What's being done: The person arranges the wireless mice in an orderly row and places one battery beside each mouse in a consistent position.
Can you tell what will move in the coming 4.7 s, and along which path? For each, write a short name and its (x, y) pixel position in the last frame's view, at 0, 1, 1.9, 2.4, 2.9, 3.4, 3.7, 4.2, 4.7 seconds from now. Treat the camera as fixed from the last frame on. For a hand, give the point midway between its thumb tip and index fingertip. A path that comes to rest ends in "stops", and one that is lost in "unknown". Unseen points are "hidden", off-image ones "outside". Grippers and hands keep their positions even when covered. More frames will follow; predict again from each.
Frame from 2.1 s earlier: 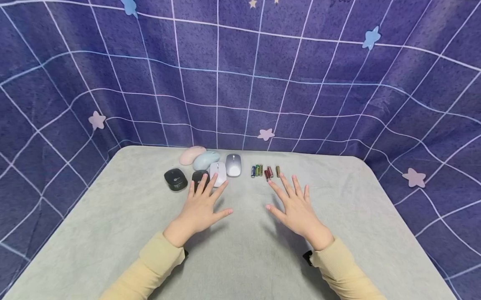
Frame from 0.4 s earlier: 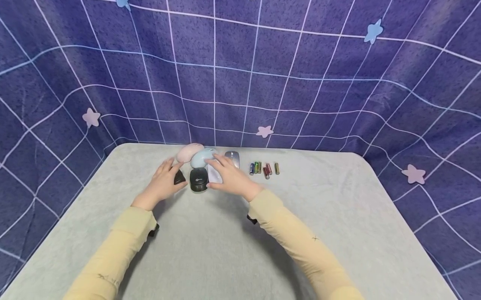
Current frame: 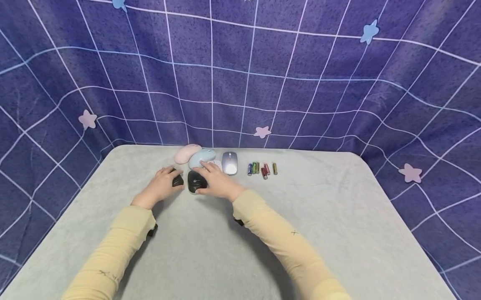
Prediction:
black wireless mouse: (197, 181) (196, 182) (199, 192) (199, 196) (200, 196) (204, 194) (214, 188) (234, 176) (259, 176)
right hand: (189, 180) (183, 186) (185, 198) (185, 198) (186, 199) (190, 195) (201, 189) (219, 174) (244, 172)

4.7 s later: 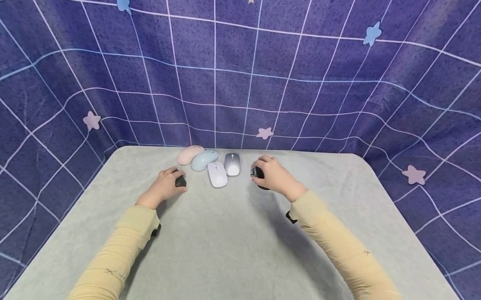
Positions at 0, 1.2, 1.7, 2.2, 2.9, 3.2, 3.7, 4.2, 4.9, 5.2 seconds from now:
black wireless mouse: (177, 179) (177, 179) (176, 179) (177, 179) (175, 180) (176, 180) (182, 179) (193, 179) (212, 182) (218, 185)
black wireless mouse: (262, 177) (286, 188) (285, 190) (285, 191) (285, 190) (285, 190) (285, 190) (285, 191) (283, 191) (280, 190)
left hand: (181, 181) (180, 181) (180, 180) (180, 180) (179, 182) (180, 182) (186, 181) (197, 181) (215, 186) (222, 189)
right hand: (247, 173) (272, 186) (272, 188) stops

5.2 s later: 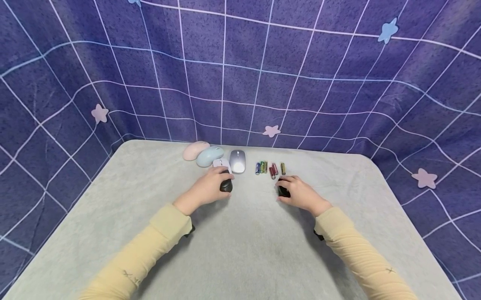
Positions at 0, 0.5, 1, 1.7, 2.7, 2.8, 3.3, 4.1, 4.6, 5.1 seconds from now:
black wireless mouse: (224, 182) (234, 183) (244, 185) (251, 188) stops
left hand: (227, 186) (237, 188) (247, 191) (254, 193) (256, 196) (256, 195) (254, 190) (232, 179) (228, 177) (228, 177)

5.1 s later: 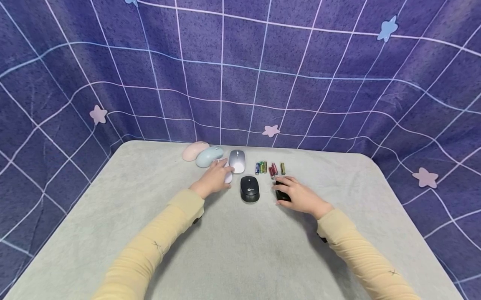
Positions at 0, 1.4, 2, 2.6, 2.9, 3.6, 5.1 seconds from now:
white wireless mouse: (222, 172) (221, 174) (218, 176) (216, 181) (217, 183) (216, 186) (215, 188)
left hand: (227, 178) (222, 180) (219, 182) (218, 188) (219, 191) (218, 195) (220, 184)

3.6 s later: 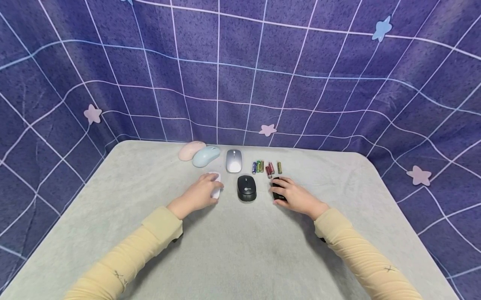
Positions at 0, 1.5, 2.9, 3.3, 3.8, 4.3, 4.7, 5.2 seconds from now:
left hand: (215, 194) (217, 184) (211, 155) (211, 155) (212, 156) (211, 156) (212, 157) (212, 160)

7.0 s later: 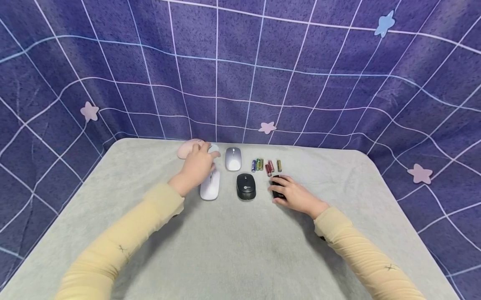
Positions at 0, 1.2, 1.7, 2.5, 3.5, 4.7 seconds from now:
light blue wireless mouse: (210, 156) (212, 183) (210, 197) (205, 215) (204, 222) (205, 227)
left hand: (212, 159) (214, 190) (212, 205) (208, 221) (204, 227) (205, 232)

